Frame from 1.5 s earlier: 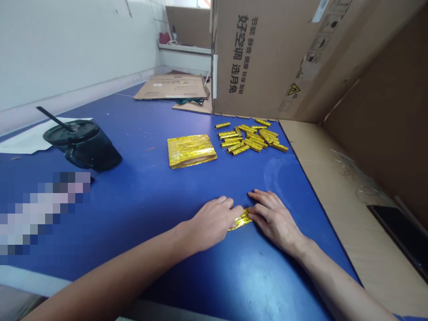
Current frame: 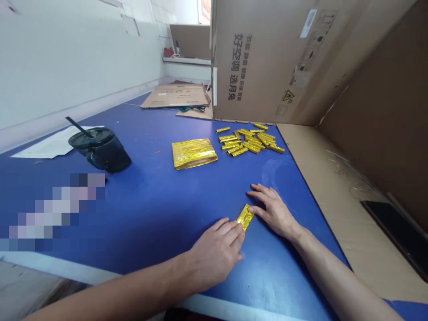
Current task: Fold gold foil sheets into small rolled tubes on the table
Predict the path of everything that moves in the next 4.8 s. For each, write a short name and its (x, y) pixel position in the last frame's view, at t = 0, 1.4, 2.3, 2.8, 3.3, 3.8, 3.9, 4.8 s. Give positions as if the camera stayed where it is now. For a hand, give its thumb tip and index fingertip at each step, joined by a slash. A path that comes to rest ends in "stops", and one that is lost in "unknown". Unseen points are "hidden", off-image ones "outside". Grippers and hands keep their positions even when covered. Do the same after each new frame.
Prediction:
right hand: (249, 207)/(247, 194) (251, 237)/(240, 225) (257, 246)/(247, 235) (259, 220)/(253, 221) (259, 222)/(256, 226) (247, 249)/(241, 227) (249, 255)/(243, 230) (257, 263)/(249, 232)

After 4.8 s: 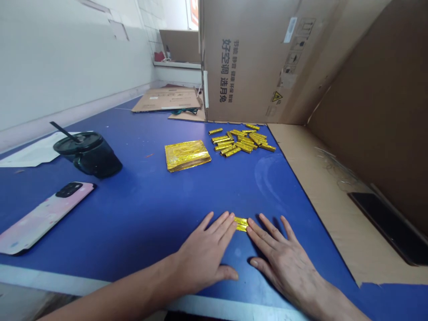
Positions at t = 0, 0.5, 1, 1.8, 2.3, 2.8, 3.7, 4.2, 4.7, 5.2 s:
folded gold foil strip: (241, 225) (239, 214) (238, 214) (234, 199) (236, 200) stops
left hand: (239, 278)/(241, 226) (238, 261)/(236, 218) (238, 258)/(235, 215) (233, 239)/(231, 203) (230, 203)/(227, 205) (229, 196)/(226, 200) (231, 196)/(230, 197) (235, 193)/(233, 200) (237, 187)/(237, 193) (238, 191)/(235, 197)
right hand: (254, 260)/(244, 229) (249, 242)/(242, 215) (250, 249)/(246, 213) (240, 230)/(240, 201) (244, 202)/(240, 205) (244, 195)/(242, 199) (242, 199)/(243, 201) (243, 200)/(244, 210) (243, 200)/(250, 213) (242, 202)/(246, 215)

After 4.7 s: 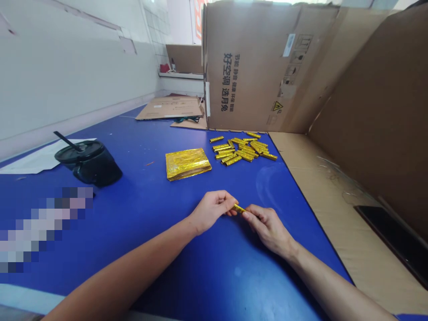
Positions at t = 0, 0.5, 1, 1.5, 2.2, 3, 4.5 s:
left hand: (238, 199)/(237, 206) (239, 204)/(236, 209) (236, 203)/(233, 210) (232, 196)/(229, 203) (237, 214)/(238, 220) (235, 204)/(234, 210) (235, 211)/(234, 215)
right hand: (244, 213)/(250, 227) (242, 215)/(247, 229) (242, 216)/(243, 231) (242, 215)/(243, 228) (238, 223)/(243, 234) (242, 215)/(244, 229) (244, 216)/(253, 231)

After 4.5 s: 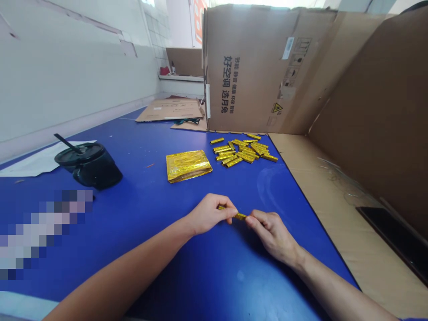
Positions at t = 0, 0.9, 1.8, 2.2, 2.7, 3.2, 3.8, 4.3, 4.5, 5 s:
left hand: (237, 213)/(236, 217) (235, 204)/(230, 212) (233, 196)/(228, 204) (243, 208)/(237, 209) (239, 200)/(235, 208) (246, 213)/(237, 220) (232, 202)/(231, 201) (237, 210)/(237, 213) (240, 217)/(241, 219) (240, 209)/(238, 215)
right hand: (246, 218)/(256, 234) (246, 221)/(250, 235) (246, 214)/(249, 227) (244, 216)/(249, 232) (244, 216)/(247, 230) (239, 222)/(241, 235) (243, 218)/(245, 223) (244, 219)/(245, 226) (241, 224)/(245, 232) (244, 221)/(243, 228)

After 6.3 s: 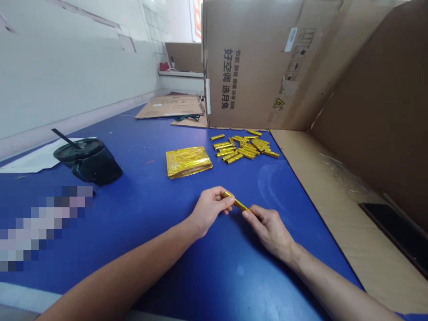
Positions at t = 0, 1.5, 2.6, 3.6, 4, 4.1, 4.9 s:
left hand: (237, 198)/(233, 200) (236, 198)/(235, 201) (233, 194)/(233, 199) (236, 198)/(234, 198) (235, 199)/(234, 194) (233, 195)/(231, 192) (236, 203)/(237, 200)
right hand: (245, 212)/(254, 227) (250, 210)/(253, 224) (247, 209)/(243, 210) (252, 201)/(254, 217) (256, 198)/(256, 208) (255, 199)/(257, 201) (255, 199)/(255, 206)

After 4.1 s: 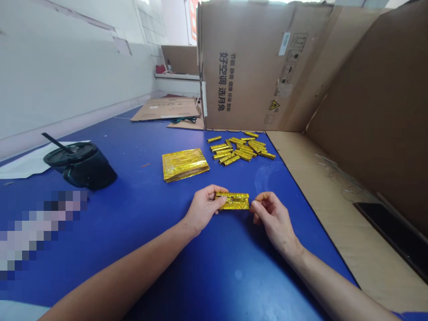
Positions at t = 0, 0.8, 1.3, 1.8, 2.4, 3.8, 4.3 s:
folded gold foil strip: (233, 202) (237, 206) (246, 242) (235, 192) (238, 194) (236, 210) (233, 215)
left hand: (230, 198)/(228, 194) (233, 205)/(234, 202) (244, 222)/(243, 212) (227, 197)/(222, 199) (228, 200)/(225, 201) (236, 208)/(239, 206) (234, 209)/(239, 209)
right hand: (252, 201)/(254, 203) (252, 201)/(252, 208) (245, 211)/(248, 222) (259, 198)/(258, 198) (253, 204)/(257, 197) (249, 207)/(250, 210) (245, 214)/(246, 216)

